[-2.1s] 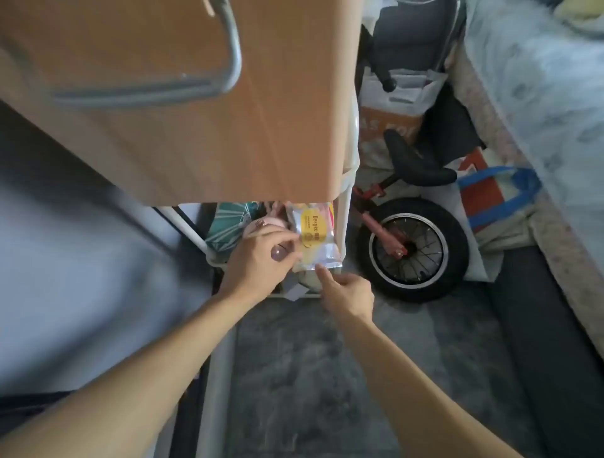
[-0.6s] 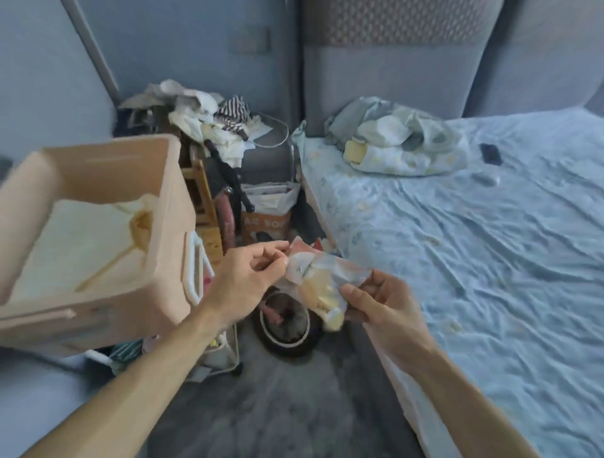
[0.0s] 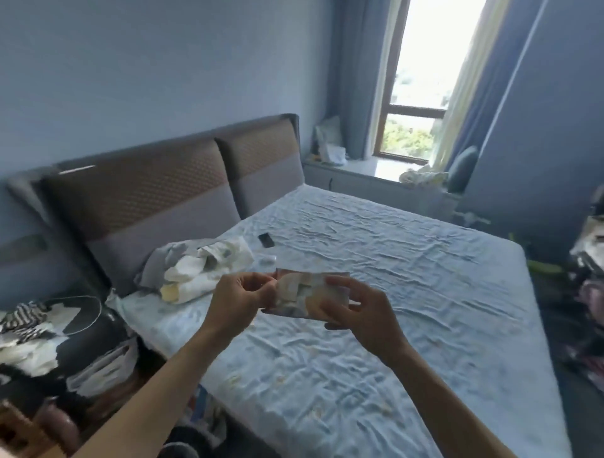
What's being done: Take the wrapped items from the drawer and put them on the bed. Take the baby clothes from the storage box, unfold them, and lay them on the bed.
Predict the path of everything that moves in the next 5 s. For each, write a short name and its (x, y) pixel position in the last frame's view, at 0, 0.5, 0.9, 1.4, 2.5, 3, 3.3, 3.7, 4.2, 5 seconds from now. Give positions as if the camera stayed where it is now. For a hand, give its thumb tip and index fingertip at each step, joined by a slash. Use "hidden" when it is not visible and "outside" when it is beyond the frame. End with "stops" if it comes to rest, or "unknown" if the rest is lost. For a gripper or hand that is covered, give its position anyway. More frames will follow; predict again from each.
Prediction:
small clear plastic packet with yellow label: (307, 295) (521, 266) (499, 304) (442, 362) (451, 351) hidden hidden hidden hidden hidden
left hand: (275, 285)/(278, 291) (461, 256)/(463, 260) (464, 292)/(467, 295) (427, 352)/(427, 354) (452, 311)/(451, 295) (496, 168)/(481, 153) (497, 127)/(476, 110) (456, 136)/(430, 124) (319, 169)/(279, 160) outside
right hand: (322, 304)/(327, 281) (515, 286)/(520, 272) (500, 316)/(505, 306) (448, 370)/(451, 361) (476, 321)/(486, 314) (571, 181)/(596, 175) (595, 143)/outside (536, 148)/(555, 143) (380, 160)/(382, 150) outside

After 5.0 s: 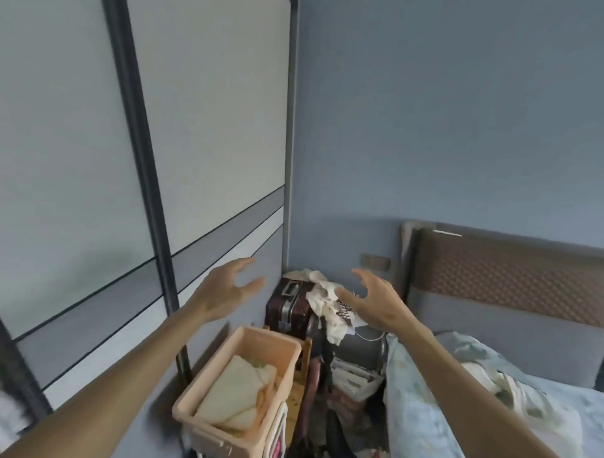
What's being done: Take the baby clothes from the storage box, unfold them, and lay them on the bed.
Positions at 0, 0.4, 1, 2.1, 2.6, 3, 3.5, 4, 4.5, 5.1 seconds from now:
white baby bodysuit with yellow trim: (236, 394) (236, 394) (236, 394) (234, 384) (239, 349) (250, 299) (325, 291) outside hidden outside
left hand: (266, 277)/(257, 258) (209, 290)/(191, 277) (222, 343)/(194, 347) (226, 397)/(210, 393) (223, 361)/(205, 355) (226, 308)/(215, 294) (299, 280)/(293, 261) (597, 413)/(586, 372) unknown
right hand: (335, 287)/(352, 268) (268, 270)/(271, 255) (251, 327)/(239, 314) (245, 374)/(232, 356) (248, 339)/(241, 317) (266, 292)/(266, 267) (347, 290)/(362, 267) outside unknown

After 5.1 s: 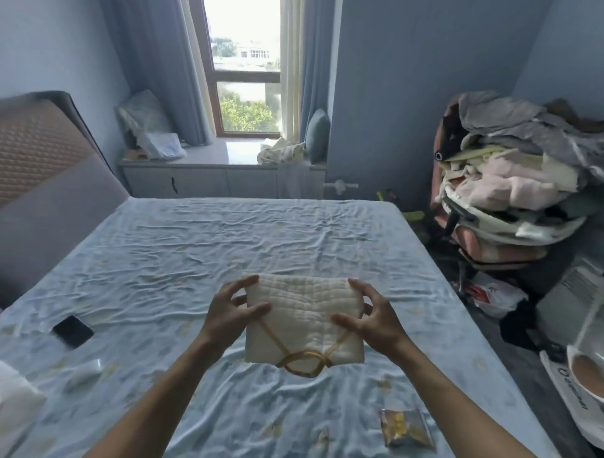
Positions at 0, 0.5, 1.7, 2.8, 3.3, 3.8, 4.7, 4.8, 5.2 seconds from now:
white baby bodysuit with yellow trim: (305, 321) (291, 358) (289, 339) (291, 342) (292, 342) (288, 337) (290, 339) stops
left hand: (272, 304)/(261, 276) (271, 351)/(265, 335) (270, 312)/(270, 315) (277, 292)/(277, 289) (240, 303)/(231, 302) (274, 319)/(272, 305) (274, 316)/(272, 307) (275, 308)/(277, 301) (279, 307)/(283, 302)
right hand: (333, 316)/(349, 281) (304, 355)/(315, 333) (314, 314)/(312, 315) (310, 313)/(311, 303) (307, 317)/(311, 306) (282, 322)/(283, 310) (349, 301)/(355, 296) (326, 296)/(328, 286) (293, 307)/(291, 307)

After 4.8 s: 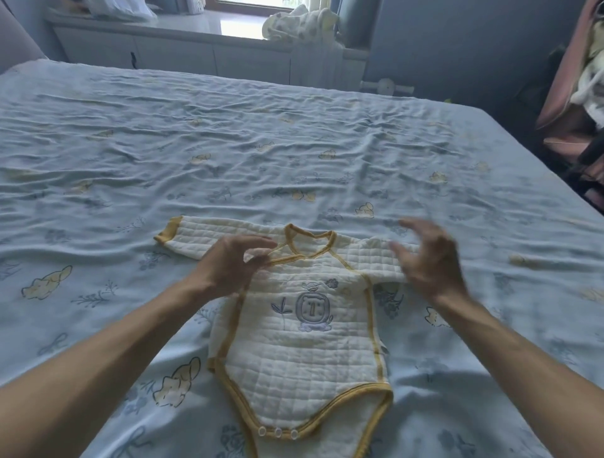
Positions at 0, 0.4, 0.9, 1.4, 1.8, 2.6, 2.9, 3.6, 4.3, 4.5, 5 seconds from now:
white baby bodysuit with yellow trim: (300, 333) (302, 335) (302, 338) (303, 334) (302, 333) (301, 337) (304, 338) (300, 342) (303, 341) (305, 345) (330, 343)
left hand: (270, 258)/(276, 244) (279, 258)/(287, 248) (277, 261)/(288, 254) (252, 279)/(268, 259) (249, 278)/(262, 268) (234, 311)/(248, 292) (235, 312)/(249, 292) (224, 358)/(241, 335) (229, 355)/(235, 353) (277, 326)/(271, 286) (340, 336)/(325, 299)
right hand: (392, 244)/(397, 222) (309, 261)/(306, 261) (332, 263)/(323, 267) (260, 265)/(257, 259) (279, 270)/(269, 274) (237, 313)/(244, 300) (276, 321)/(284, 316) (226, 356)/(230, 342) (298, 328)/(303, 330) (381, 303)/(380, 299) (507, 350)/(498, 337)

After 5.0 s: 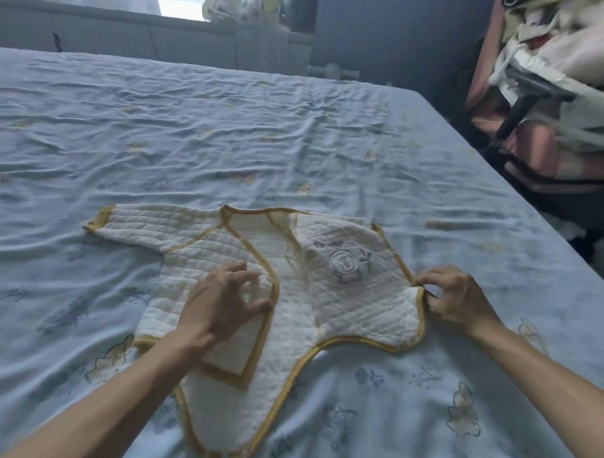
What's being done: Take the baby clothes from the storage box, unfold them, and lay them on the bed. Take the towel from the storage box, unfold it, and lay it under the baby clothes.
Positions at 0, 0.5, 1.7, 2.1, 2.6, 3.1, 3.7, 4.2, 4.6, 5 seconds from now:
white baby bodysuit with yellow trim: (269, 312) (266, 310) (238, 303) (243, 307) (216, 305) (216, 305) (216, 305) (216, 305) hidden hidden
left hand: (274, 303)/(261, 272) (291, 278)/(272, 249) (136, 233)/(133, 236) (128, 251)/(108, 260) (64, 198)/(80, 133) unknown
right hand: (422, 300)/(414, 290) (367, 259)/(360, 245) (283, 296)/(280, 263) (286, 300)/(286, 267) (234, 221)/(267, 180) unknown

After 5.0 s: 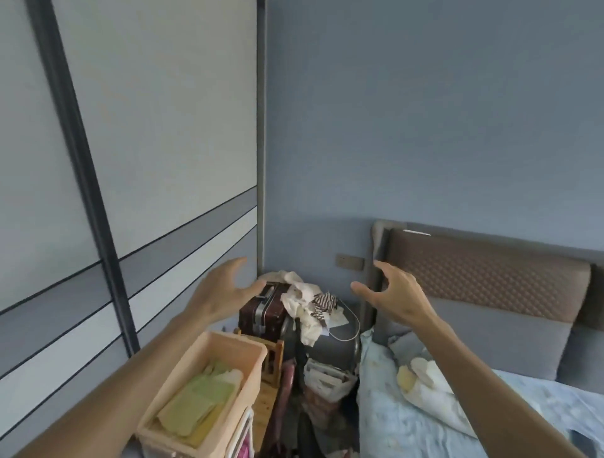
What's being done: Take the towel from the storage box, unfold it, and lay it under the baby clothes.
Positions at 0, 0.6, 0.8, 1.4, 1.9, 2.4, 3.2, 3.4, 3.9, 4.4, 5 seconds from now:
folded green and yellow towel: (196, 408) (196, 408) (196, 408) (199, 408) (200, 405) (197, 397) (181, 293) (181, 272) (248, 240) (369, 275) outside
left hand: (266, 279)/(248, 255) (180, 305)/(148, 302) (179, 339)/(147, 341) (183, 428)/(163, 431) (187, 422)/(176, 411) (186, 410)/(174, 402) (162, 296)/(133, 286) (160, 278)/(132, 266) (230, 240)/(219, 225) (348, 262)/(350, 240) outside
right hand: (351, 283)/(376, 260) (231, 286)/(231, 270) (215, 323)/(208, 308) (206, 397)/(197, 381) (213, 396)/(197, 382) (212, 391)/(193, 378) (205, 288)/(190, 263) (205, 268)/(193, 241) (269, 239)/(275, 215) (395, 292)/(426, 264) outside

